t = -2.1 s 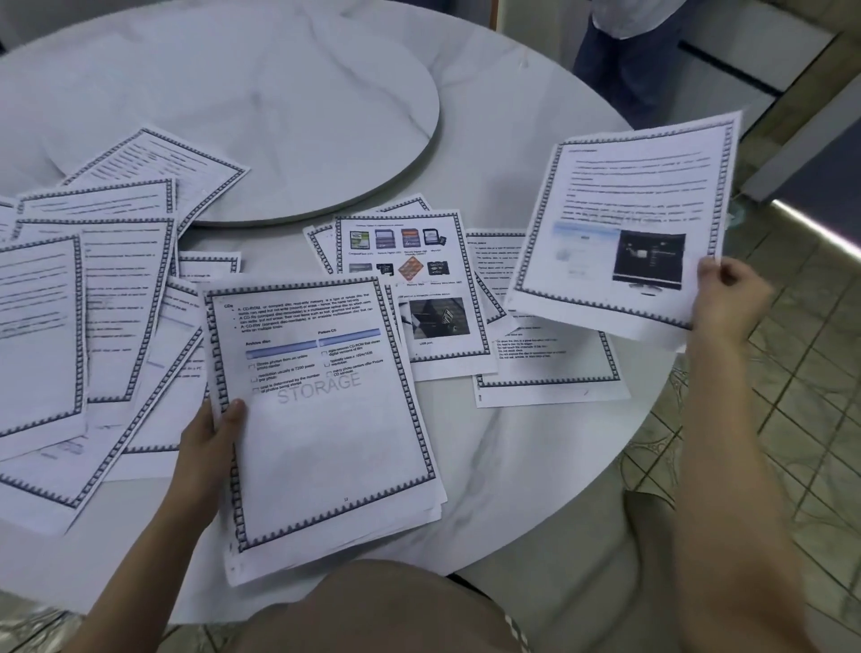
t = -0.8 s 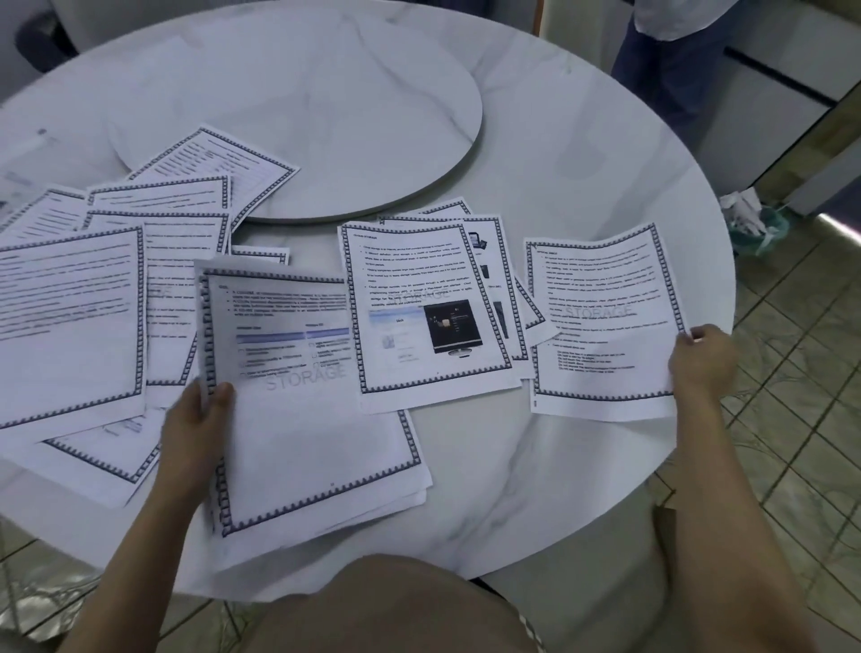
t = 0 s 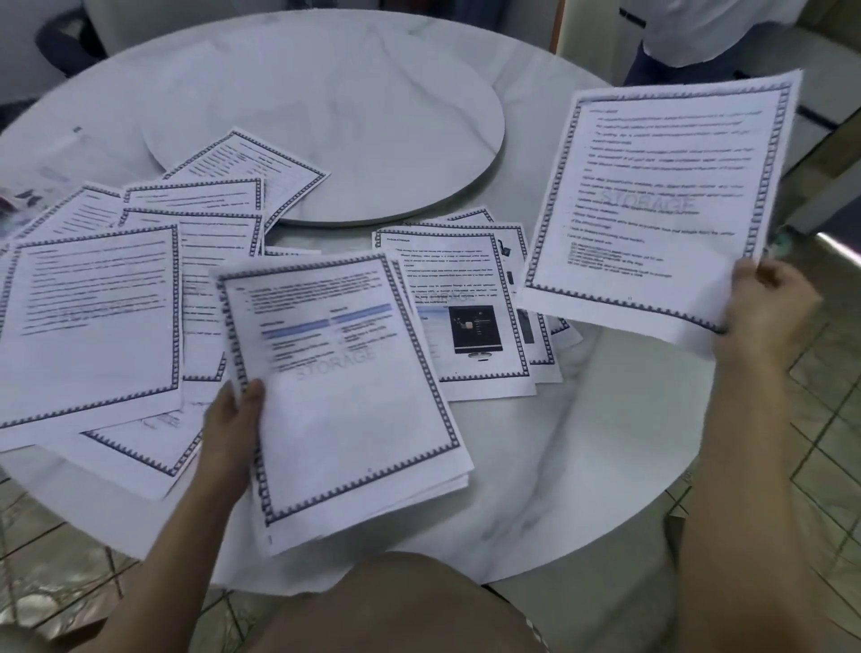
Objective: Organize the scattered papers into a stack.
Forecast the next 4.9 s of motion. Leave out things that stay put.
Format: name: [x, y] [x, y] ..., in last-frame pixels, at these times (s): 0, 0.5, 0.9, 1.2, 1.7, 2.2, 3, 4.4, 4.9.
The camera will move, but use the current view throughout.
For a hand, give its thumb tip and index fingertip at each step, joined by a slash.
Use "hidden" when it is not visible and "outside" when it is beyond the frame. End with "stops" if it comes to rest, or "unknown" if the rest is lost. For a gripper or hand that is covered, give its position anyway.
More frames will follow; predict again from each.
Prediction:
sheet with monitor picture: [460, 307] [460, 307] [460, 307] [452, 305] [463, 298] [475, 261] [350, 393] hidden hidden
stack of printed papers: [342, 393] [353, 437] [348, 430] [352, 429] stops
bulleted text sheet: [657, 213] [376, 379] [369, 396] [357, 409] [350, 415] [348, 417] hidden hidden hidden
sheet with memory card pictures: [518, 289] [518, 289] [518, 289] [518, 289] hidden hidden [472, 299] [349, 383] [341, 407]
left hand: [258, 377]/[266, 372] [261, 384]/[277, 381] [277, 411]/[278, 395] [260, 422]/[275, 405] [255, 428]/[271, 413] [259, 423]/[272, 410] [272, 423]/[275, 410] [268, 415]/[269, 399] [277, 422]/[273, 403]
right hand: [740, 256]/[738, 253] [463, 371]/[458, 371] [494, 346]/[512, 342] [495, 344]/[539, 338] [538, 319]/[540, 315] [552, 300]/[552, 294] [521, 322]/[547, 320] [433, 396]/[431, 401] [470, 349]/[466, 340]

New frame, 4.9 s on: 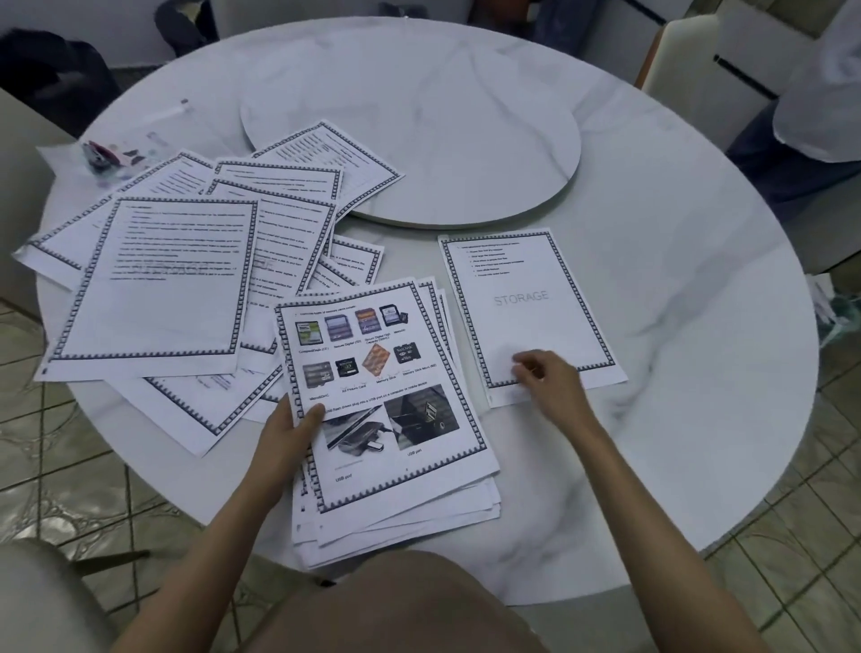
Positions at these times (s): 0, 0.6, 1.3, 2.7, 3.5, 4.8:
stack of printed papers: [390, 431] [393, 426] [403, 425] [426, 425] [405, 464] [411, 476]
sheet with memory card pictures: [382, 401] [383, 401] [386, 400] [399, 397] [398, 479] [342, 429]
mostly blank STORAGE sheet: [527, 310] [527, 310] [538, 312] [546, 290] [381, 350] [285, 314]
left hand: [320, 403]/[318, 385] [319, 402]/[320, 387] [321, 402]/[320, 387] [318, 374]/[326, 394] [290, 340]/[329, 349] [237, 341]/[223, 323]
right hand: [515, 368]/[513, 358] [580, 361]/[619, 354] [612, 364]/[613, 371] [608, 376]/[599, 379] [463, 403]/[459, 408] [552, 366]/[548, 365]

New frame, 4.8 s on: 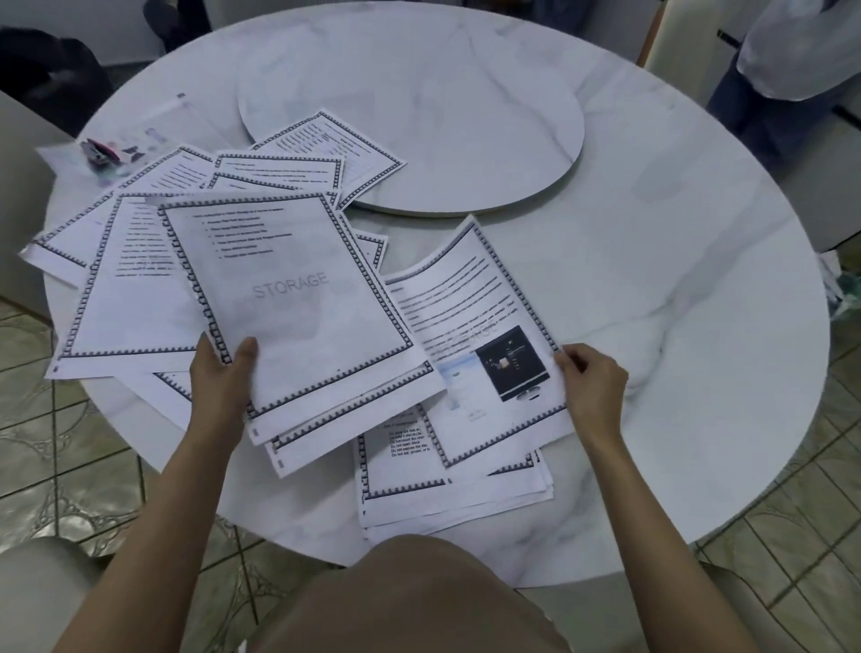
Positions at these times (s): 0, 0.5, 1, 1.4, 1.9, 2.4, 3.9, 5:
sheet with monitor picture: [474, 347] [602, 281] [604, 282] [493, 325] [458, 300] [424, 275] [647, 85] hidden
stack of printed papers: [437, 478] [437, 478] [437, 478] [437, 478] [437, 478] [437, 398] [562, 243] [550, 284]
sheet with memory card pictures: [361, 417] [419, 499] [421, 478] [421, 478] [421, 478] hidden hidden hidden
mostly blank STORAGE sheet: [293, 307] [403, 365] [376, 338] [322, 258] [417, 340] [428, 392] [528, 262] [529, 298]
left hand: [247, 335]/[232, 318] [334, 367]/[339, 365] [296, 332]/[302, 316] [199, 258]/[213, 238] [323, 345]/[329, 328] [354, 399]/[327, 371] [450, 265]/[446, 221] [470, 270]/[469, 255]
right hand: [562, 351]/[558, 350] [685, 337]/[685, 335] [665, 347]/[662, 344] [555, 374]/[547, 373] [557, 381]/[551, 371] [502, 383]/[511, 362] [641, 273]/[646, 274] [642, 287]/[652, 275]

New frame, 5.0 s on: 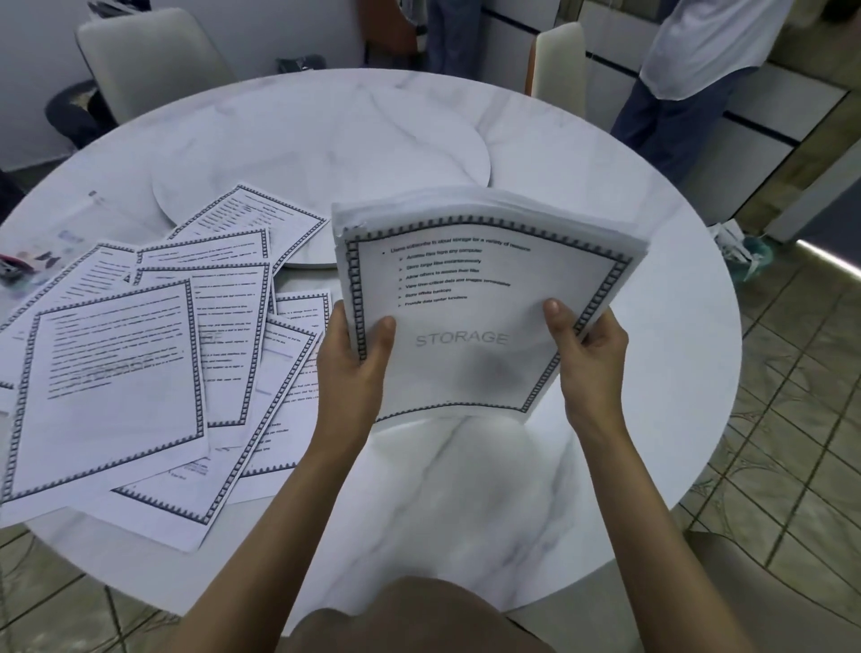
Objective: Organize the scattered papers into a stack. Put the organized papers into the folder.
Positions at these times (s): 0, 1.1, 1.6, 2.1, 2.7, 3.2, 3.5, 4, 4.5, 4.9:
stack of printed papers: [474, 310] [506, 386] [507, 406] [484, 381] stops
mostly blank STORAGE sheet: [471, 320] [503, 386] [505, 407] [484, 381] stops
half-filled text sheet: [108, 393] [108, 393] [108, 393] [108, 393] [108, 393] [113, 386] [117, 388] [109, 388] [89, 368] [96, 327]
left hand: [392, 315]/[387, 302] [451, 399]/[443, 395] [416, 420]/[416, 408] [246, 466]/[246, 435] outside outside/[6, 403] [1, 393]/[15, 371] [11, 353]/[32, 336] [23, 303]/[39, 281] [18, 281]/[52, 277]
right hand: [546, 299]/[551, 288] [571, 366]/[566, 358] [564, 380]/[560, 364] [402, 401]/[399, 380] [165, 413]/[175, 387] [171, 365]/[187, 341] [175, 363]/[194, 340] [169, 350]/[199, 335] [150, 334]/[168, 331] [157, 314]/[161, 309]

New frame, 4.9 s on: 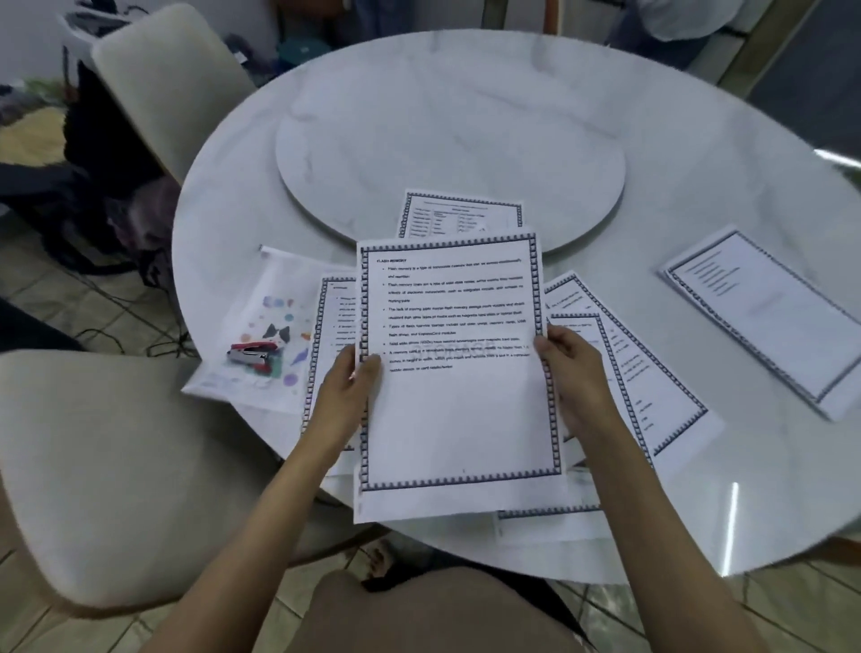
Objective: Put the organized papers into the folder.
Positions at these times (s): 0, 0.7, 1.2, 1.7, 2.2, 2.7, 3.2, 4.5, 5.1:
half-filled text sheet: [457, 374] [375, 391] [373, 407] [369, 416] [375, 416] [384, 412] [398, 412] [293, 345] [296, 338]
full-page text sheet: [520, 334] [520, 334] [513, 369] [510, 370] [513, 370] [548, 338] [562, 297] [405, 430] [402, 426]
sheet with hard drive picture: [579, 451] [579, 451] [579, 451] [579, 451] [579, 451] [579, 451] [579, 451] [579, 451] [609, 392]
left hand: [376, 355]/[376, 342] [312, 382]/[309, 364] [309, 403]/[304, 385] [300, 418]/[296, 399] [309, 418]/[304, 401] [319, 410]/[317, 394] [331, 409]/[332, 393] [331, 412]/[332, 398] [328, 405]/[330, 390]
right hand: [532, 338]/[529, 332] [542, 379]/[576, 348] [541, 379]/[581, 342] [544, 375]/[574, 347] [542, 353]/[567, 324] [609, 303]/[607, 302] [633, 292]/[629, 288] [594, 373]/[641, 367] [648, 339]/[648, 340]

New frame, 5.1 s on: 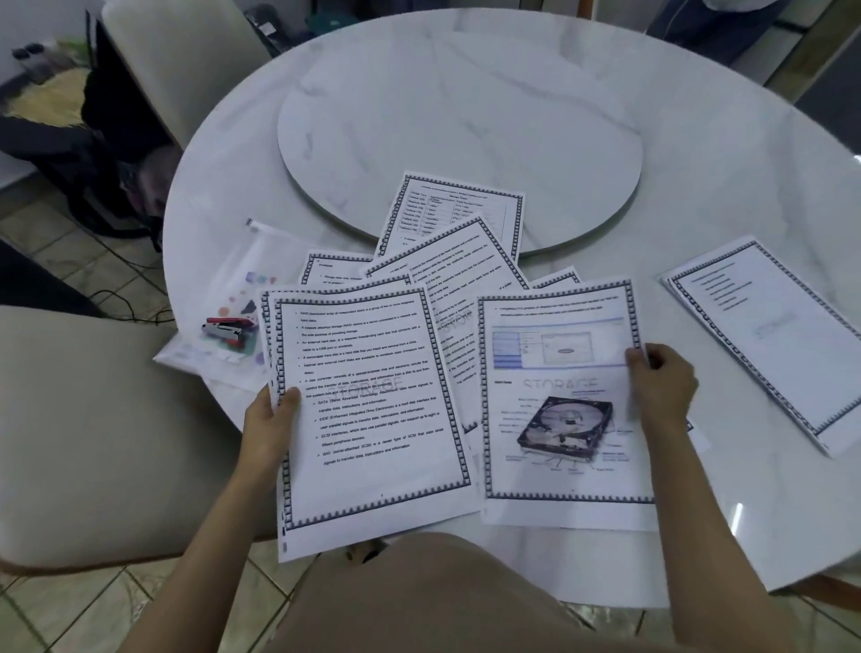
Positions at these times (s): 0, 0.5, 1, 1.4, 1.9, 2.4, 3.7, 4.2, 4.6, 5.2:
half-filled text sheet: [266, 316] [249, 299] [235, 303] [238, 299] hidden hidden hidden hidden hidden hidden
full-page text sheet: [370, 415] [355, 402] [345, 404] [349, 398] [362, 406] [336, 458] hidden hidden hidden hidden
sheet with hard drive picture: [565, 404] [682, 420] [681, 420] [681, 420] [681, 420] [681, 420] [690, 421] [692, 421] [686, 416] [633, 371]
text sheet with watermark: [460, 289] [460, 289] [460, 289] [469, 327] [545, 254] [430, 355] [369, 379] [363, 374] [411, 394] [420, 408]
left hand: [292, 388]/[298, 372] [276, 375]/[280, 359] [265, 378]/[270, 361] [268, 375]/[272, 361] [278, 378]/[288, 365] [304, 380]/[315, 371] [300, 359]/[307, 343] [300, 356]/[306, 343] [343, 370]/[340, 362] [348, 379]/[344, 367]
right hand: [635, 349]/[637, 351] [746, 368]/[756, 369] [574, 310]/[584, 293] [521, 303]/[534, 288] [630, 252]/[626, 257] [505, 334]/[500, 342] [707, 402]/[751, 395] [708, 402]/[775, 414] [745, 385]/[740, 393] [689, 338]/[683, 350]

